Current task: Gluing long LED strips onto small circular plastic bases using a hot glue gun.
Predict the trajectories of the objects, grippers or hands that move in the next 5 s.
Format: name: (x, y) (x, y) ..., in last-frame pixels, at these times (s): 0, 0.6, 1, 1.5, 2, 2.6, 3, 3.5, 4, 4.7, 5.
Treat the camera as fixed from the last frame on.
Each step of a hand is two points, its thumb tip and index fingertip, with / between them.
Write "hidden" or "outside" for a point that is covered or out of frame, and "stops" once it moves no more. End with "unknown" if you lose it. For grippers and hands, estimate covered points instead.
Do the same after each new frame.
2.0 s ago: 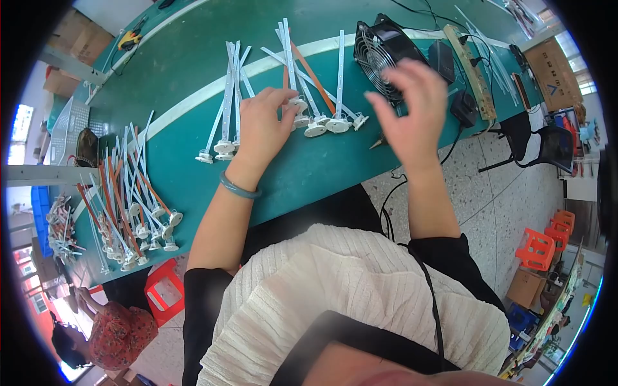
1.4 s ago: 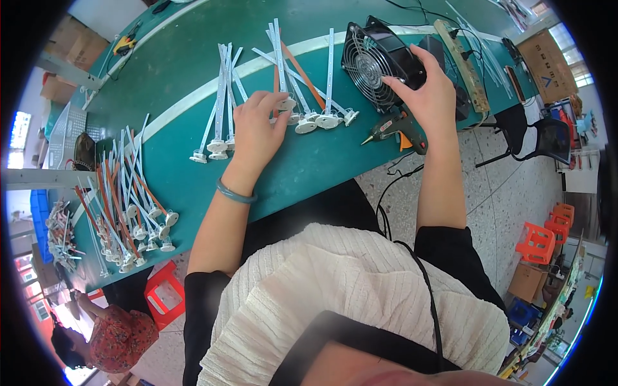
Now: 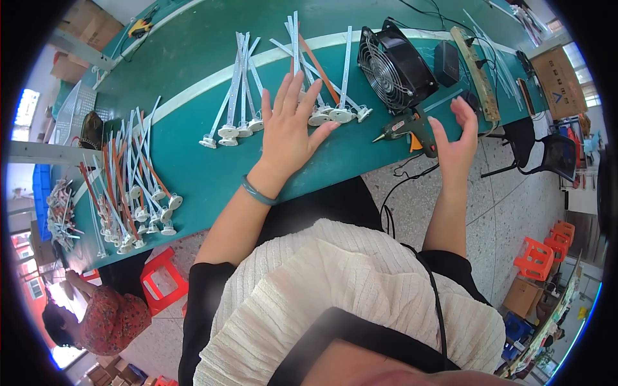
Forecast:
left hand: (335, 125)/(320, 82) (248, 67)/(251, 50) (159, 73)/(178, 60) (219, 73)/(225, 61) (229, 85)/(233, 70) (238, 84)/(243, 69) (323, 42)/(328, 44) (339, 35)/(338, 45) (281, 50)/(278, 30) (374, 60)/(361, 47) (377, 49)/(374, 41)
right hand: (430, 119)/(458, 96) (405, 144)/(427, 118) (409, 139)/(432, 117) (417, 94)/(436, 65) (418, 26)/(389, 29) (410, 37)/(385, 43) (419, 37)/(390, 36) (434, 38)/(403, 33) (387, 19)/(365, 26) (411, 22)/(378, 21) (401, 27)/(369, 28)

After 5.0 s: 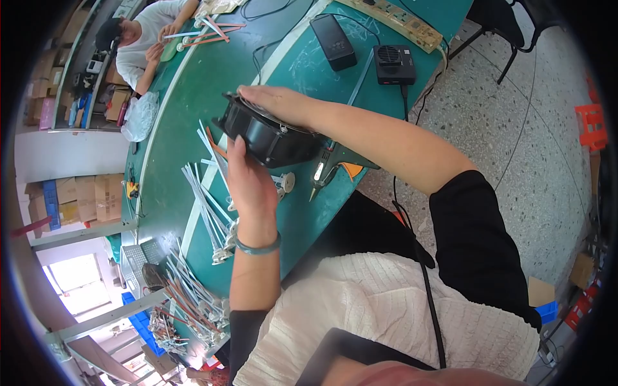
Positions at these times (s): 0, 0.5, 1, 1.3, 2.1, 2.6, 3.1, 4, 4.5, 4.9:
black cooling fan: (268, 133) (263, 111) (259, 113) (242, 113) (250, 120) (256, 123) stops
hot glue gun: (334, 162) (334, 162) (334, 162) (334, 162) (334, 162) (334, 162) (334, 162) (334, 162) (357, 157) (358, 175)
left hand: (237, 137)/(240, 118) (251, 112)/(247, 90) (242, 113)/(233, 87) (238, 105)/(233, 89) (200, 168)/(199, 152) (192, 240)/(190, 231) (215, 240)/(215, 231) (202, 285)/(207, 274) outside outside
right hand: (239, 86)/(237, 97) (287, 39)/(286, 36) (259, 65)/(273, 48) (236, 110)/(238, 78) (262, 131)/(251, 76) (279, 128)/(256, 80) (289, 121)/(260, 75) (372, 152)/(369, 120) (387, 167)/(385, 139) (375, 174)/(383, 156)

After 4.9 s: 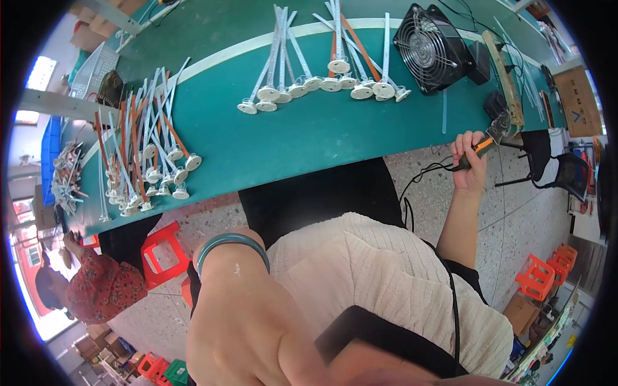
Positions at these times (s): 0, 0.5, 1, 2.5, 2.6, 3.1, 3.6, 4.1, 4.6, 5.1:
black cooling fan: (432, 49) (432, 49) (432, 49) (429, 44) (433, 47) (446, 50) stops
hot glue gun: (491, 135) (415, 129) (382, 84) (485, 69) (491, 70) (492, 81) (426, 124) (380, 118) (394, 113) (349, 137)
LED strip with round base: (175, 136) (175, 136) (175, 136) (175, 136) (175, 136) (175, 136) (163, 130) (190, 118) (258, 78) (257, 77)
left hand: outside (281, 151)/(253, 118) (297, 101)/(265, 59) (438, 115)/(419, 74) (440, 116)/(423, 75) (440, 122)/(433, 78) (190, 118)/(186, 119) (198, 136)/(192, 117) (272, 123)/(273, 118) (282, 117)/(278, 117)
right hand: (465, 148)/(473, 143) (397, 149)/(401, 140) (376, 111)/(372, 87) (444, 69)/(465, 70) (448, 70)/(470, 72) (465, 75)/(483, 80) (414, 127)/(414, 115) (378, 136)/(377, 110) (389, 134)/(386, 113) (355, 156)/(347, 140)

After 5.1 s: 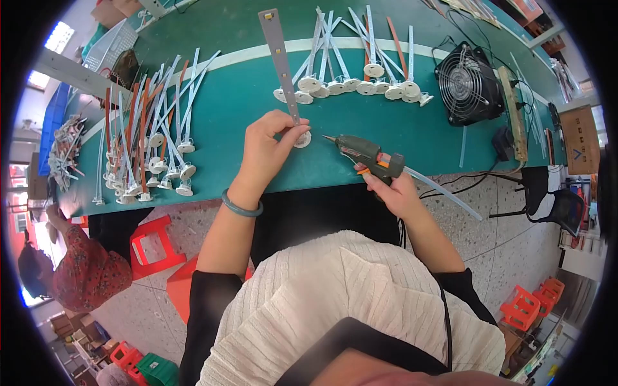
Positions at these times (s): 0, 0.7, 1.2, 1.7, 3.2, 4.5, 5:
hot glue gun: (369, 157) (344, 153) (347, 153) (349, 150) (350, 154) (354, 149) (449, 164)
LED strip with round base: (286, 82) (294, 75) (294, 80) (289, 78) (281, 74) (278, 82) (366, 47)
left hand: (302, 127)/(298, 126) (305, 129)/(305, 125) (305, 127)/(303, 124) (303, 128)/(300, 128) (302, 131)/(314, 114) (300, 131)/(312, 119) (375, 110)/(384, 99)
right hand: (368, 176)/(362, 159) (344, 170)/(344, 162) (344, 171)/(347, 164) (345, 169)/(347, 164) (348, 172)/(348, 165) (351, 167)/(349, 155) (443, 177)/(434, 154)

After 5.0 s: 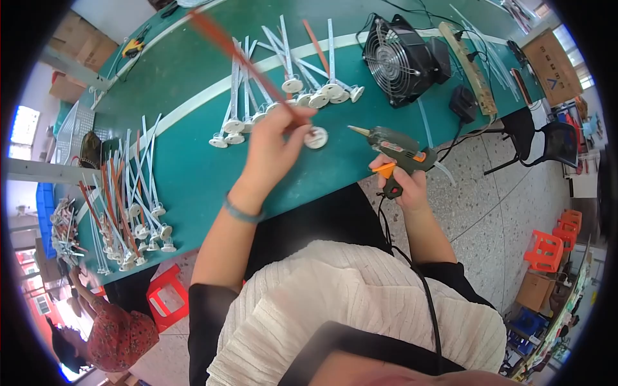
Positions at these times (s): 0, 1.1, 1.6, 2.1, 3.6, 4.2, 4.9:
black cooling fan: (399, 60) (411, 59) (415, 61) (426, 67) stops
hot glue gun: (399, 152) (457, 64) (450, 61) (478, 87) (390, 164) (296, 162) (299, 170)
LED strip with round base: (259, 77) (347, 66) (361, 59) (369, 62) (351, 72) (372, 78) (362, 81)
left hand: (302, 127)/(307, 113) (347, 114)/(345, 109) (356, 110)/(354, 104) (354, 108)/(354, 101) (317, 33)/(338, 18) (389, 81)/(364, 77) (375, 90)/(367, 78)
right hand: (395, 169)/(381, 147) (408, 69)/(444, 58) (419, 74)/(449, 63) (461, 85)/(472, 79) (393, 170)/(384, 158) (294, 175)/(292, 178) (380, 94)/(375, 77)

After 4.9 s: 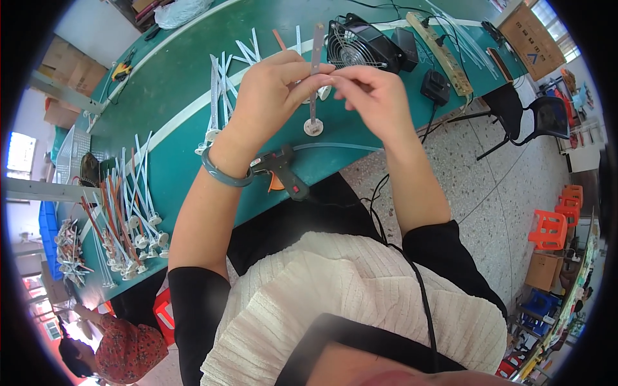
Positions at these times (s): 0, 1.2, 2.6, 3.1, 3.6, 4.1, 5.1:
black cooling fan: (363, 46) (382, 56) stops
LED strip with round base: (315, 77) (316, 58) (359, 50) (366, 53) (360, 62) stops
left hand: (329, 83)/(323, 74) (325, 75)/(321, 75) (169, 151)/(184, 141) (170, 166)/(181, 158) (151, 200)/(158, 202) (149, 189)/(145, 193) (154, 196)/(151, 192)
right hand: (337, 87)/(332, 73) (393, 72)/(417, 49) (345, 87)/(347, 83) (356, 95)/(361, 77) (321, 167)/(326, 147) (305, 166)/(309, 135) (310, 174)/(304, 155)

